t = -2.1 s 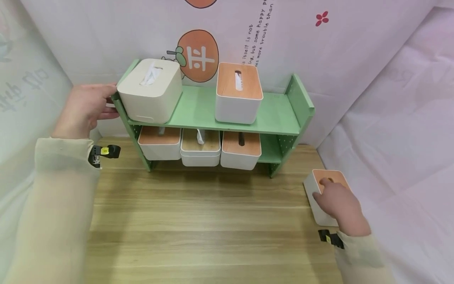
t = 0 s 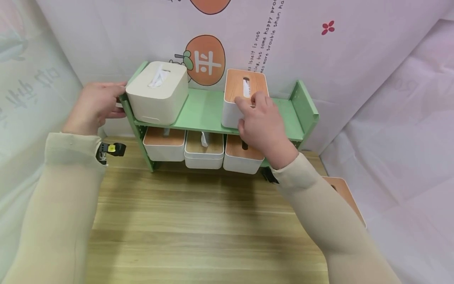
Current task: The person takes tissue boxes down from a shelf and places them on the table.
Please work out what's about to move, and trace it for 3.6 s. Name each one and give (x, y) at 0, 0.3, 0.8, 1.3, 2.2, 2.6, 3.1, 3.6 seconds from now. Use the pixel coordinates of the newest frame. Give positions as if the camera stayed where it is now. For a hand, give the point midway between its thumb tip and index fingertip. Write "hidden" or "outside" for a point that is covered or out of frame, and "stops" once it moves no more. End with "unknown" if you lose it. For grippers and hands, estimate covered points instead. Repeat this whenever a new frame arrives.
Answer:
white tissue box with wooden lid: (245, 97) (247, 101) (252, 105) (258, 107) (279, 113) (279, 113) (282, 118) (283, 121)
right hand: (245, 110) (246, 113) (245, 118) (247, 120) (311, 116) (308, 114) (308, 122) (303, 124)

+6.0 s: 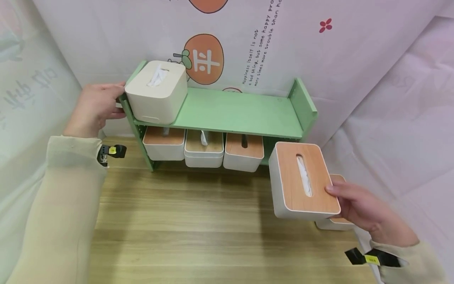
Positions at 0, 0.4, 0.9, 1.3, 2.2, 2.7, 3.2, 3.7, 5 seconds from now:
white tissue box with wooden lid: (303, 180) (293, 194) (275, 207) (264, 208) (267, 206) (267, 206) (278, 206) (290, 205) (303, 199)
right hand: (325, 187) (313, 197) (292, 209) (282, 209) (277, 207) (258, 219) (267, 217) (282, 218) (297, 207)

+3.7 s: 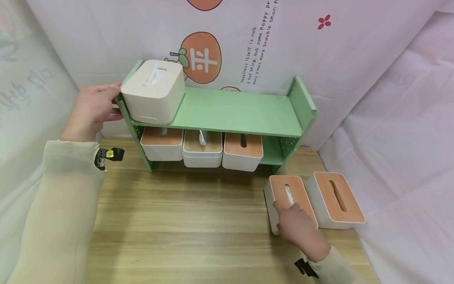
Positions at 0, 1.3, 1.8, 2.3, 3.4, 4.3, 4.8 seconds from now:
white tissue box with wooden lid: (289, 204) (303, 199) stops
cream tissue box: (153, 91) (153, 91) (153, 91) (153, 91) (158, 92) (185, 95) hidden
left hand: (125, 85) (124, 84) (126, 84) (132, 81) (137, 86) (138, 87) unknown
right hand: (282, 218) (297, 207) (278, 181) (219, 132) (166, 102) (181, 112) unknown

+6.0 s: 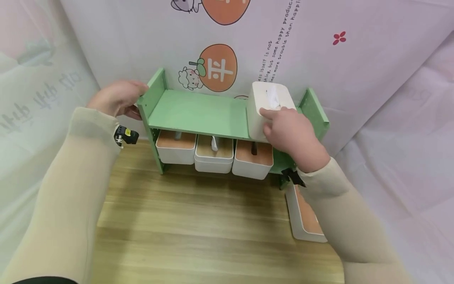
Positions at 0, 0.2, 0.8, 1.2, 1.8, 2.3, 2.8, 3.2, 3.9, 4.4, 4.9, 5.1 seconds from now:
cream tissue box: (272, 110) (280, 112) (288, 115) (289, 117) (290, 121) (292, 126) (292, 125) (293, 129) (294, 130) (295, 134) (281, 161) (270, 181)
right hand: (268, 118) (277, 118) (286, 117) (287, 122) (292, 131) (315, 125) (320, 131) (318, 134) (316, 139) (317, 146) (304, 176) (292, 186)

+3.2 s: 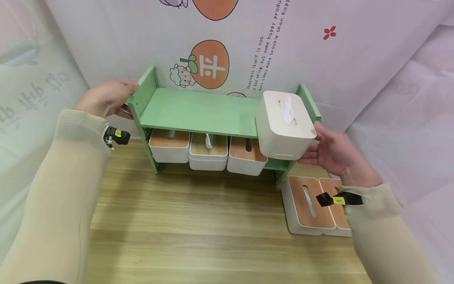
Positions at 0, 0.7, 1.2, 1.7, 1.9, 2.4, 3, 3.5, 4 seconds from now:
cream tissue box: (285, 125) (286, 126) (287, 129) (274, 157) (263, 177) (241, 210) (242, 216) (247, 212) (247, 210)
right hand: (310, 129) (308, 134) (309, 141) (296, 171) (285, 181) (262, 206) (260, 215) (263, 214) (247, 215)

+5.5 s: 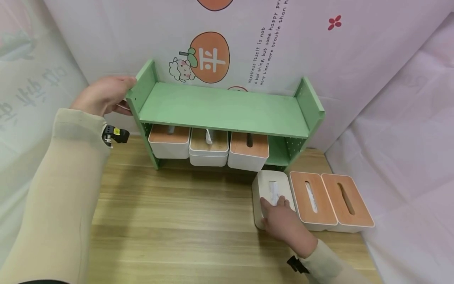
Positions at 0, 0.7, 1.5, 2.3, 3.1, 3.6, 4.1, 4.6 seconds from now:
left hand: (145, 82) (145, 82) (145, 81) (144, 81) (125, 84) (226, 165) (274, 166) (274, 166)
right hand: (267, 210) (296, 170) (329, 122) (318, 104) stops

